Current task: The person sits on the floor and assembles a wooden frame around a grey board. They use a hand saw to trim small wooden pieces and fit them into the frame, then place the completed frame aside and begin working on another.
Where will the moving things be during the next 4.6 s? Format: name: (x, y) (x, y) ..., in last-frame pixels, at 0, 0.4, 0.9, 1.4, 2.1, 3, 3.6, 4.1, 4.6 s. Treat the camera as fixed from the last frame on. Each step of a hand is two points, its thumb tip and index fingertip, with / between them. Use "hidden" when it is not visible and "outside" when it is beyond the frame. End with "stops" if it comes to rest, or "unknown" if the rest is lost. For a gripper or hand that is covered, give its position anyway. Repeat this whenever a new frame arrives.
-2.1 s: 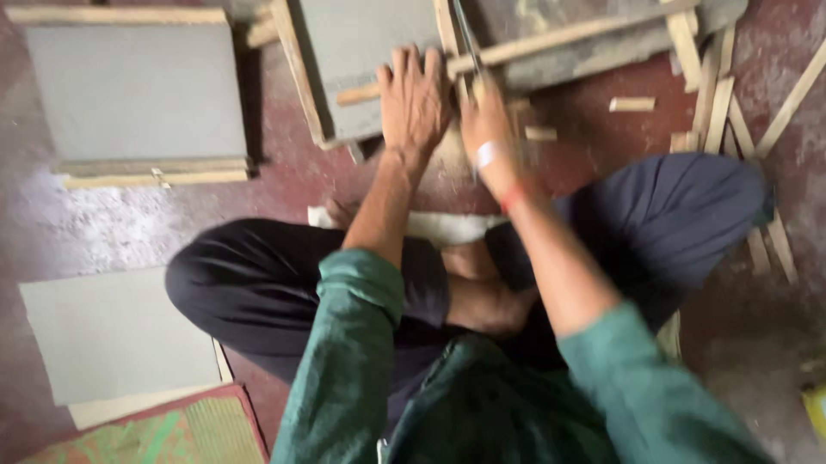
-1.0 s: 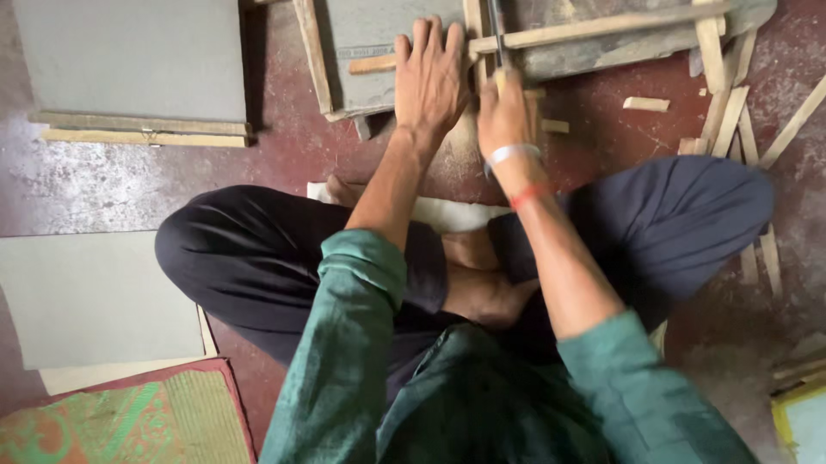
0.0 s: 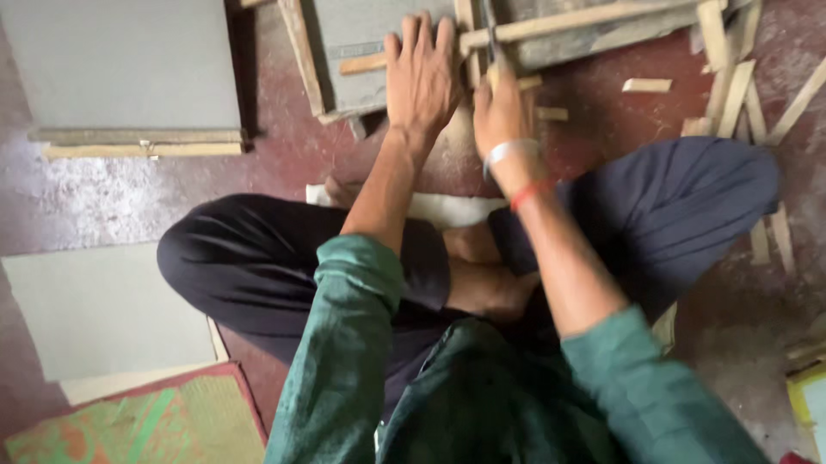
hand saw with wooden handle: (494, 45) (489, 99) (523, 118) (576, 114) (558, 115) (489, 55) (490, 43) stops
grey board with partial wooden frame: (374, 36) (374, 36) (374, 36) (374, 36) (374, 36) (401, 16) stops
long wooden strip: (581, 18) (573, 36) (607, 30) stops
short wooden strip: (413, 53) (409, 71) (412, 62) (405, 101) (385, 105) stops
left hand: (460, 80)/(446, 52) (460, 61)/(443, 36) (453, 71)/(444, 55) (434, 104)/(436, 87) (395, 105)/(415, 91) (404, 112)/(416, 93) (314, 92)/(317, 79) (311, 95)/(315, 82) (320, 106)/(321, 90)
right hand: (481, 100)/(494, 85) (483, 130)/(487, 124) (516, 180)/(520, 181) (551, 175)/(547, 188) (543, 174)/(541, 175) (449, 108)/(463, 106) (447, 107)/(457, 107) (449, 105)/(458, 107) (446, 114)/(463, 110)

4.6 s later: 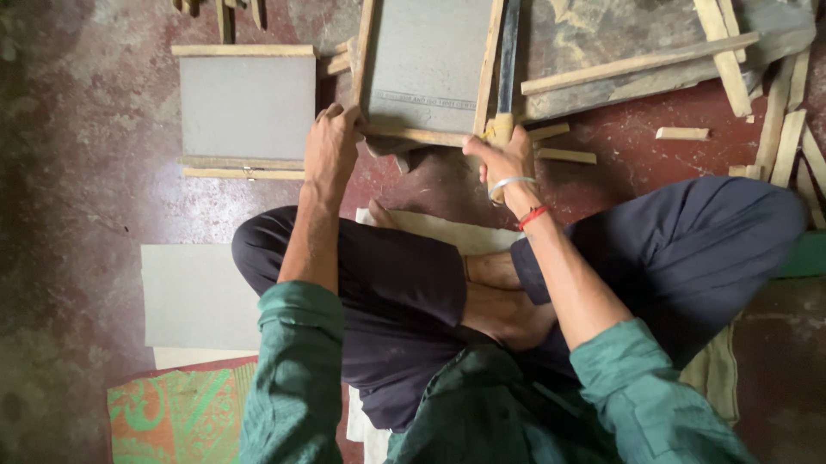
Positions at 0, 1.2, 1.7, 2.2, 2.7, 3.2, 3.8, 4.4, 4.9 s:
hand saw with wooden handle: (506, 82) (602, 53) (580, 61) (497, 70) (441, 98) (416, 113) (423, 110) (515, 61) (512, 73)
grey board with partial wooden frame: (426, 61) (414, 83) (414, 87) (415, 83) (413, 73) (414, 80) stops
long wooden strip: (640, 63) (630, 97) (602, 93) (560, 99) (519, 104) (496, 114) (494, 116) (498, 114) (499, 122)
short wooden strip: (416, 134) (332, 84) (350, 38) hidden hidden hidden hidden hidden hidden
left hand: (361, 134)/(361, 121) (406, 159)/(442, 128) (404, 156)/(413, 141) (381, 130)/(367, 109) (373, 136)/(362, 112) (383, 145)/(380, 118) (390, 149)/(387, 130) stops
right hand: (465, 141)/(485, 138) (590, 118)/(624, 84) (581, 111)/(608, 78) (538, 113)/(545, 93) (487, 110)/(483, 99) (463, 121)/(455, 116) (469, 127)/(464, 117) (553, 109)/(564, 81) (552, 113)/(562, 86)

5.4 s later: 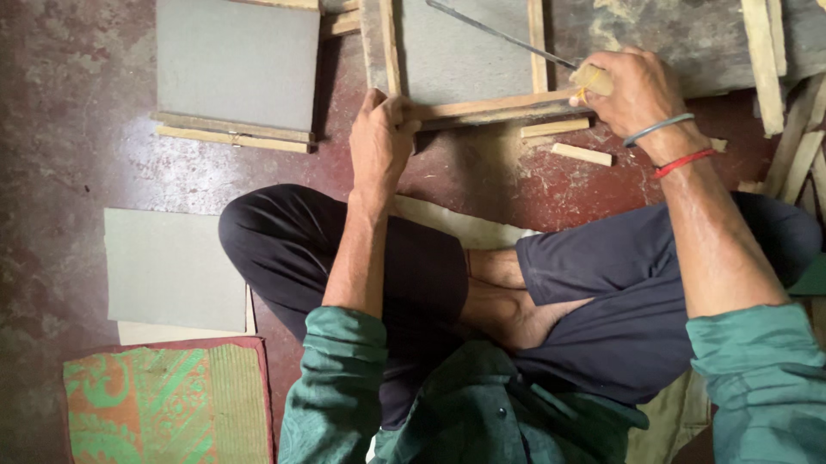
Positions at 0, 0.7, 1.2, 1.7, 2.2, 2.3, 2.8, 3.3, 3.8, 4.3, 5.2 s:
hand saw with wooden handle: (538, 53) (544, 61) (548, 60) (549, 61) (577, 85) (554, 100) (538, 106) (535, 99) (532, 108) (572, 223) (594, 144)
long wooden strip: (511, 103) (515, 109) (519, 108) (511, 111) (505, 107) (505, 110) (502, 110) (499, 110) (500, 116) (491, 112) (526, 77)
left hand: (414, 123)/(409, 105) (415, 125)/(408, 110) (418, 117)/(410, 94) (513, 116)/(522, 95) (517, 109)/(520, 98) (518, 111)/(520, 99) (509, 118)/(519, 99) (510, 122)/(515, 99) (504, 120)/(512, 110) (500, 118)/(511, 105) (538, 82)/(538, 66)
right hand: (571, 101)/(585, 70) (569, 111)/(583, 91) (570, 103)/(586, 82) (571, 104)/(586, 81) (571, 123)/(580, 126) (556, 141)/(564, 141) (532, 141)/(545, 129) (531, 144)/(549, 121) (530, 156)/(547, 135) (561, 280)/(567, 274) (576, 202)/(580, 181)

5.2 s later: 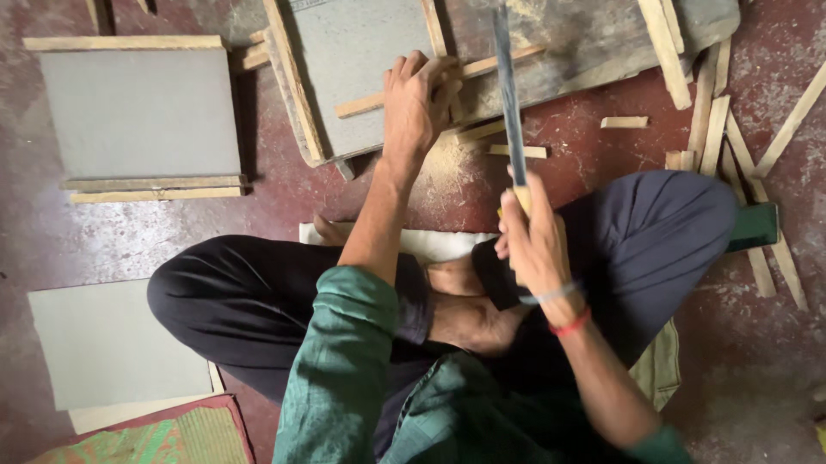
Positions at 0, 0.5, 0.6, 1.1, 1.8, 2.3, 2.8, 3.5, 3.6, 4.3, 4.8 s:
hand saw with wooden handle: (515, 142) (472, 91) (473, 91) (469, 96) (463, 105) (477, 95) (479, 100) (477, 66) (477, 97) (472, 97) (479, 99)
long wooden strip: (441, 80) (435, 80) (435, 80) (433, 82) (431, 84) (443, 86) (445, 86) (450, 75) (449, 87) (446, 98) (450, 96)
left hand: (455, 84)/(451, 67) (444, 85)/(442, 73) (444, 84)/(442, 73) (443, 86)/(441, 76) (437, 82)/(445, 79) (451, 87)/(449, 79) (455, 85)/(448, 72) (462, 96)/(451, 69) (460, 89)/(448, 57) (463, 97)/(449, 62) (458, 100)/(446, 61)
right hand: (507, 202)/(509, 179) (469, 126)/(479, 116) (467, 127)/(477, 115) (464, 133)/(477, 120) (461, 141)/(467, 136) (480, 134)/(479, 133) (480, 140)/(491, 146) (474, 110)/(483, 112) (475, 122)/(485, 123) (469, 124)/(477, 116) (472, 126)/(479, 115)

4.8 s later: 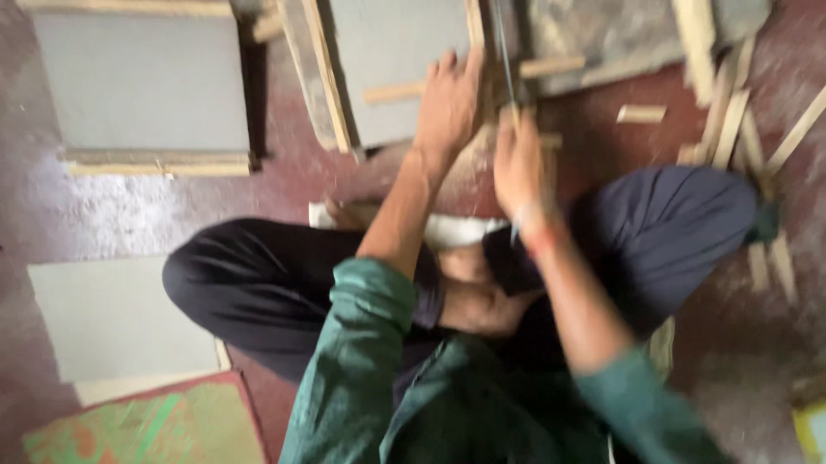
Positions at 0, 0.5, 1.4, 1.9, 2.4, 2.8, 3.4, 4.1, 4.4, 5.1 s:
hand saw with wooden handle: (510, 85) (508, 48) (507, 73) (504, 51) (507, 84) (508, 81) (505, 107) (504, 89) (504, 66) (496, 44)
long wooden strip: (475, 79) (475, 58) (469, 73) (468, 57) (472, 84) (471, 68) (469, 79) (471, 80) (468, 67) (465, 63)
left hand: (483, 83)/(475, 41) (487, 80)/(478, 45) (480, 69)/(474, 39) (480, 70)/(474, 41) (478, 74)/(476, 48) (470, 73)/(467, 28) (482, 61)/(471, 13) (474, 67)/(473, 32) (478, 65)/(474, 32) (474, 91)/(470, 58)
right hand: (501, 114)/(507, 102) (498, 100)/(509, 88) (499, 90)/(503, 100) (503, 104)/(514, 78) (515, 108)/(517, 110) (518, 134)/(518, 141) (516, 112)/(513, 107) (514, 114)/(519, 116) (515, 113)/(519, 109) (504, 110)/(502, 116)

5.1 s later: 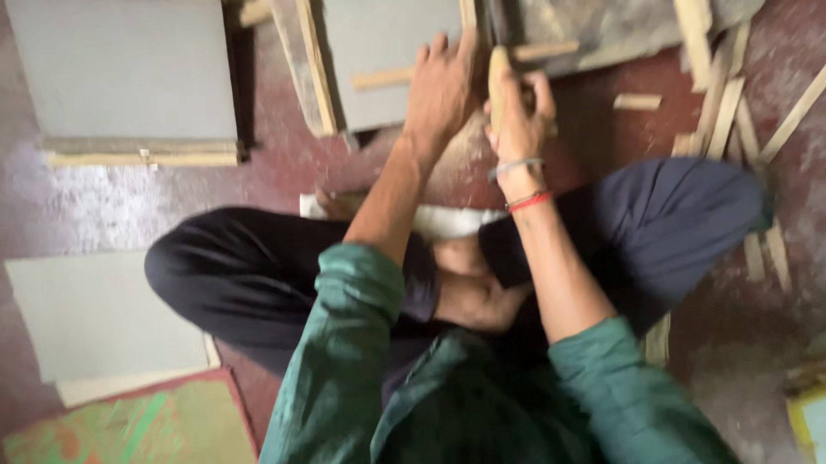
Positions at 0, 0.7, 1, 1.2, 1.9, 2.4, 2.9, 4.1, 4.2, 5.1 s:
hand saw with wooden handle: (497, 45) (498, 72) (500, 45) (504, 75) (497, 42) (504, 115) (500, 82) (492, 71) (497, 84) (500, 86)
long wooden strip: (465, 64) (464, 72) (467, 54) (471, 76) (465, 60) (467, 83) (463, 69) (463, 82) (463, 68) (462, 65)
left hand: (473, 92)/(470, 59) (481, 104)/(471, 64) (484, 89)/(476, 59) (474, 73)/(472, 33) (477, 85)/(468, 44) (465, 72)/(471, 46) (470, 90)/(470, 60) (477, 98)/(470, 66) (471, 87)/(469, 46) (445, 46)/(436, 41)
right hand: (505, 111)/(503, 117) (508, 130)/(506, 136) (509, 101)/(507, 108) (507, 122)/(515, 110) (513, 100)/(526, 87) (511, 130)/(509, 125) (514, 146)/(512, 157) (505, 115)/(508, 121) (503, 119)/(505, 123) (516, 132)/(517, 141)

